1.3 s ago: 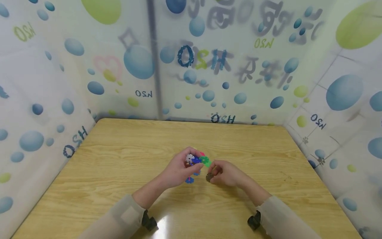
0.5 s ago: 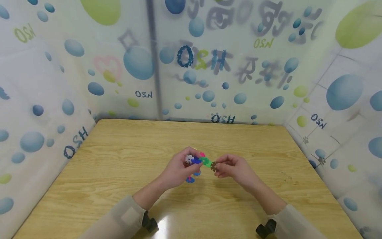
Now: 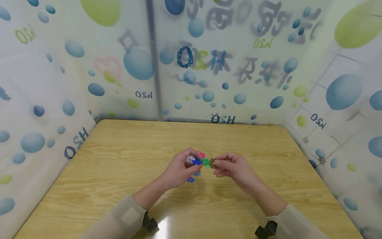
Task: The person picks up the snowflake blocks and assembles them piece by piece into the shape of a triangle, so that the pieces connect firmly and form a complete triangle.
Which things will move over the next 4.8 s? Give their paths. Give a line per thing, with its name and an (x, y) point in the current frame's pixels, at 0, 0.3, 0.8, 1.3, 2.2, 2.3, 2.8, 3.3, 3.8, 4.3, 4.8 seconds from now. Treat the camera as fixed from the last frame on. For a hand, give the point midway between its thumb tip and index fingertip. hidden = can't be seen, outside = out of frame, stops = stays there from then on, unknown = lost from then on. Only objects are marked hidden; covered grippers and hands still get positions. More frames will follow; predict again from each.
left hand: (199, 163) (199, 164) (199, 165) (199, 166) (201, 164) (201, 165) (204, 168) (201, 167) stops

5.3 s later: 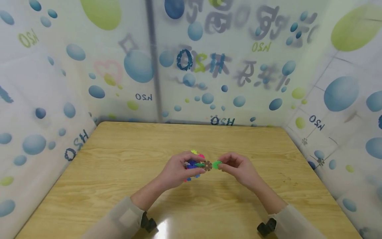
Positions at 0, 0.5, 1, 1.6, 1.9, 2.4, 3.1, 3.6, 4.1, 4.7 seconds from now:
light green snowflake block: (217, 165) (216, 166) (215, 166) (214, 165) (213, 164) (212, 160) stops
light blue snowflake block: (197, 175) (197, 175) (197, 175) (197, 175) (197, 175) (197, 175) (195, 173) (199, 173) (206, 173) (220, 163)
right hand: (215, 164) (215, 166) (215, 167) (213, 167) (212, 165) (204, 167) (193, 173) (196, 173) (204, 171) (220, 163)

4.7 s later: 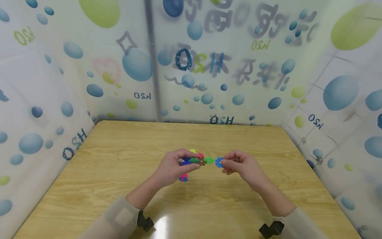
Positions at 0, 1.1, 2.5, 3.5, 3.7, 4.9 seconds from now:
multicolored snowflake block assembly: (187, 163) (188, 164) (188, 164) (189, 162) (189, 161) (192, 156)
brown snowflake block: (202, 161) (203, 164) (203, 165) (204, 161) (203, 160) (198, 140)
light green snowflake block: (209, 160) (211, 163) (210, 164) (211, 161) (211, 159) (204, 136)
light blue snowflake block: (220, 162) (218, 164) (217, 165) (218, 162) (218, 160) (212, 133)
left hand: (197, 162) (199, 165) (199, 165) (199, 162) (199, 160) (190, 142)
right hand: (219, 161) (217, 163) (214, 162) (215, 159) (217, 156) (200, 174)

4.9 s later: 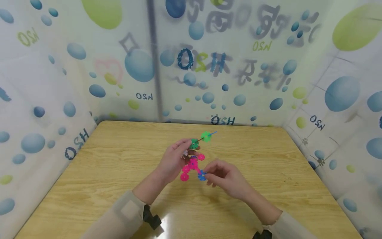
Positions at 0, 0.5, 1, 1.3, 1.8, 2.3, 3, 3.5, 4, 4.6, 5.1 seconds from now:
multicolored snowflake block assembly: (193, 157) (195, 160) (198, 166) (201, 167) (200, 170) (197, 169) (190, 171) (190, 170) (190, 170) (193, 172) (194, 172)
brown snowflake block: (200, 140) (203, 148) (208, 160) (211, 168) (212, 176) (205, 176) (197, 179) (197, 178) (198, 179) (203, 180) (204, 180)
light green snowflake block: (206, 137) (210, 146) (212, 157) (214, 164) (218, 178) (211, 177) (203, 182) (203, 180) (204, 181) (209, 183) (210, 183)
light blue snowflake block: (213, 133) (215, 143) (218, 155) (220, 164) (223, 179) (215, 179) (208, 184) (207, 183) (209, 184) (213, 185) (214, 185)
pink snowflake block: (201, 157) (201, 157) (201, 157) (201, 157) (201, 157) (201, 157) (201, 157) (203, 157) (212, 158) stops
left hand: (191, 142) (194, 150) (200, 160) (200, 158) (198, 150) (201, 155) (192, 154) (192, 154) (192, 154) (197, 155) (198, 155)
right hand: (201, 174) (203, 173) (202, 163) (203, 159) (205, 155) (205, 154) (201, 153) (199, 157) (209, 156) stops

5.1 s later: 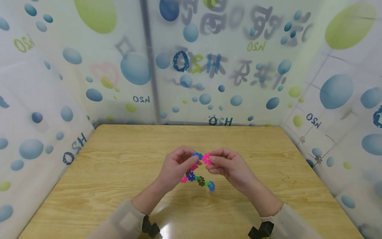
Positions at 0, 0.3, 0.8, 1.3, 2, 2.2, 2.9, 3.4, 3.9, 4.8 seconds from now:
multicolored snowflake block assembly: (192, 173) (192, 173) (193, 173) (190, 172) (184, 171) (183, 171) (184, 172) (183, 172) (183, 173) (185, 174)
brown snowflake block: (201, 181) (202, 180) (203, 179) (199, 180) (193, 180) (192, 180) (193, 181) (193, 182) (194, 183) (196, 185)
light green snowflake block: (207, 184) (207, 182) (209, 181) (205, 182) (199, 182) (198, 183) (199, 184) (200, 185) (200, 186) (202, 188)
light blue snowflake block: (211, 186) (212, 185) (213, 182) (209, 185) (203, 185) (203, 186) (204, 188) (204, 187) (204, 189) (206, 191)
pink snowflake block: (207, 159) (206, 159) (205, 161) (202, 159) (195, 156) stops
dark blue snowflake block: (192, 167) (192, 167) (192, 167) (192, 167) (192, 167) (192, 167) (192, 167) (193, 168) (197, 171) (206, 160)
left hand: (195, 156) (194, 157) (194, 160) (192, 156) (184, 153) (183, 154) (184, 154) (184, 154) (184, 154) (187, 155)
right hand: (207, 157) (205, 157) (204, 158) (201, 157) (195, 159) (193, 162) (191, 167) (192, 167) (194, 170) (206, 162)

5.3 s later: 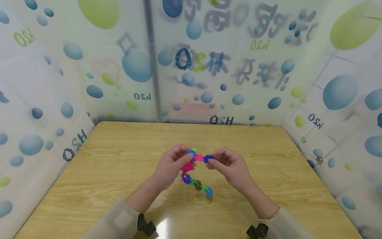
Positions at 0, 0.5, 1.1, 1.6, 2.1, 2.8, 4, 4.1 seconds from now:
multicolored snowflake block assembly: (187, 175) (189, 171) (189, 172) (189, 172) (189, 171) (180, 173) stops
brown snowflake block: (198, 185) (201, 176) (204, 177) (205, 179) (201, 175) (193, 179) stops
light green snowflake block: (204, 189) (206, 176) (210, 177) (211, 180) (208, 175) (201, 181) stops
light blue snowflake block: (209, 192) (211, 177) (216, 178) (216, 180) (213, 176) (207, 182) stops
pink snowflake block: (199, 158) (198, 156) (195, 156) (195, 155) (192, 155) (181, 153) stops
dark blue snowflake block: (208, 159) (206, 156) (203, 155) (201, 154) (199, 153) (189, 154) stops
right hand: (207, 160) (205, 157) (201, 157) (200, 155) (198, 155) (199, 152) (193, 165) (192, 163)

